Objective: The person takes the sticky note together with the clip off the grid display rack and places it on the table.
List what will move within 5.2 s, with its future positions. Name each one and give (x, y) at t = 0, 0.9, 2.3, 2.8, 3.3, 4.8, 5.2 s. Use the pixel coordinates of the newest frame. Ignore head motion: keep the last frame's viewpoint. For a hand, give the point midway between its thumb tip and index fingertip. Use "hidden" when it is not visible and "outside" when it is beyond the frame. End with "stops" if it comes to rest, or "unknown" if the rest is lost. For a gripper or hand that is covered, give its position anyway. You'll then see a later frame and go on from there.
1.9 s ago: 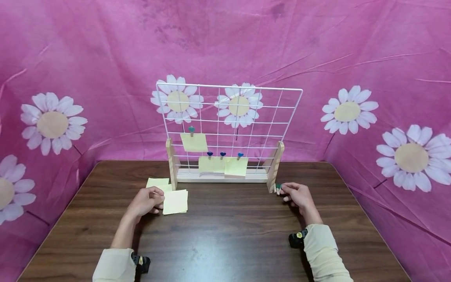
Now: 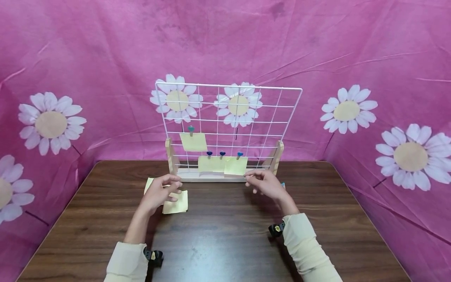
left hand: (182, 183) (187, 168) (189, 151) stops
right hand: (250, 178) (236, 164) (211, 141) (200, 133) (192, 127) stops

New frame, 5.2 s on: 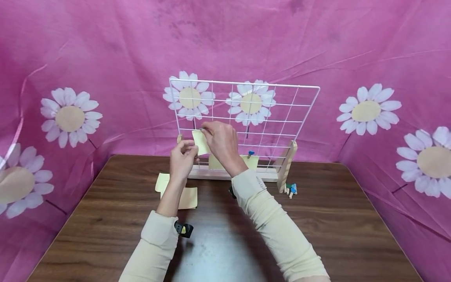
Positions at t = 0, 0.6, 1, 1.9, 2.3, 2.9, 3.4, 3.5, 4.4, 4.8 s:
yellow sticky note: (201, 142) (201, 142) (201, 144) (205, 149) (205, 150) (205, 153) (204, 156) (204, 157) (206, 165) (204, 169)
teal heart clip: (202, 129) (203, 129) (203, 129) (219, 136) (225, 139) (234, 144) (241, 151) (242, 153) (254, 159) (262, 163)
left hand: (200, 146) (199, 146) (198, 147) (197, 152) (197, 154) (196, 157) (196, 160) (196, 161) (197, 169) (196, 173)
right hand: (204, 127) (205, 127) (205, 125) (222, 131) (229, 136) (238, 141) (245, 148) (246, 149) (260, 158) (267, 161)

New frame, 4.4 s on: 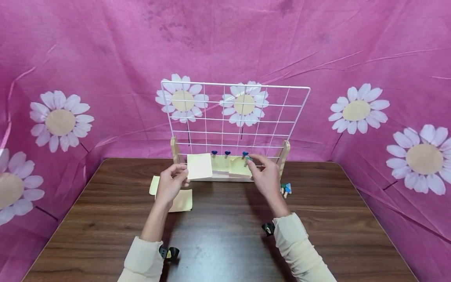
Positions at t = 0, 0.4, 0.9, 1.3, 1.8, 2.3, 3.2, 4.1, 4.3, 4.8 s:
yellow sticky note: (199, 166) (197, 170) (196, 176) (194, 179) (192, 182) (190, 187) (190, 194) stops
teal heart clip: (247, 160) (255, 164) (267, 169) (275, 173) (289, 181) (288, 188) (288, 187) hidden hidden hidden
left hand: (191, 171) (190, 175) (188, 181) (187, 185) (185, 188) (183, 192) (182, 197) (187, 191) (191, 189) (197, 184)
right hand: (253, 158) (260, 162) (272, 167) (282, 173) (294, 180) (295, 186) (294, 189) (292, 185) (288, 185) (282, 178)

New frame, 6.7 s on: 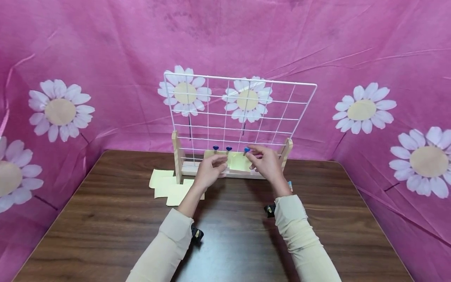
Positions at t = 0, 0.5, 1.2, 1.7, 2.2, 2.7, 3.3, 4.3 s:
yellow sticky note: (240, 161) (240, 161) (241, 161) (242, 163) (243, 163) (241, 164) (242, 168) (230, 170)
blue heart clip: (247, 150) (247, 150) (247, 150) (247, 150) (246, 150) (247, 149) (249, 149) (255, 156)
left hand: (232, 161) (234, 160) (241, 161) (244, 161) (243, 160) (241, 160) (238, 162) (223, 166)
right hand: (251, 150) (249, 148) (249, 147) (249, 147) (249, 147) (250, 147) (252, 146) (260, 153)

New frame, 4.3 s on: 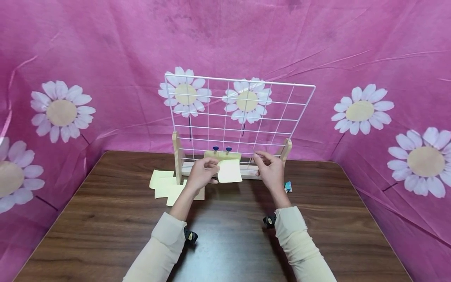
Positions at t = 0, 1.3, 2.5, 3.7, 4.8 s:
yellow sticky note: (230, 171) (216, 177) (211, 184) (212, 186) (213, 188)
blue heart clip: (255, 157) (275, 169) (282, 187) (283, 189) hidden
left hand: (223, 166) (210, 174) (207, 181) (205, 184) (207, 181)
right hand: (259, 154) (281, 168) (290, 186) (291, 189) (281, 184)

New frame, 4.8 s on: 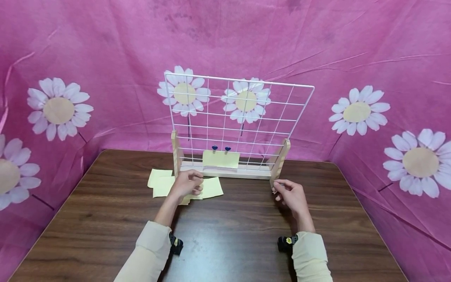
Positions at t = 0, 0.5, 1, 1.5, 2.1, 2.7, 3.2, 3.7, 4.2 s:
left hand: (206, 180) (210, 177) (214, 168) (218, 163) (222, 160) stops
right hand: (279, 184) (267, 174) (256, 164) (245, 158) (234, 150) (230, 146) stops

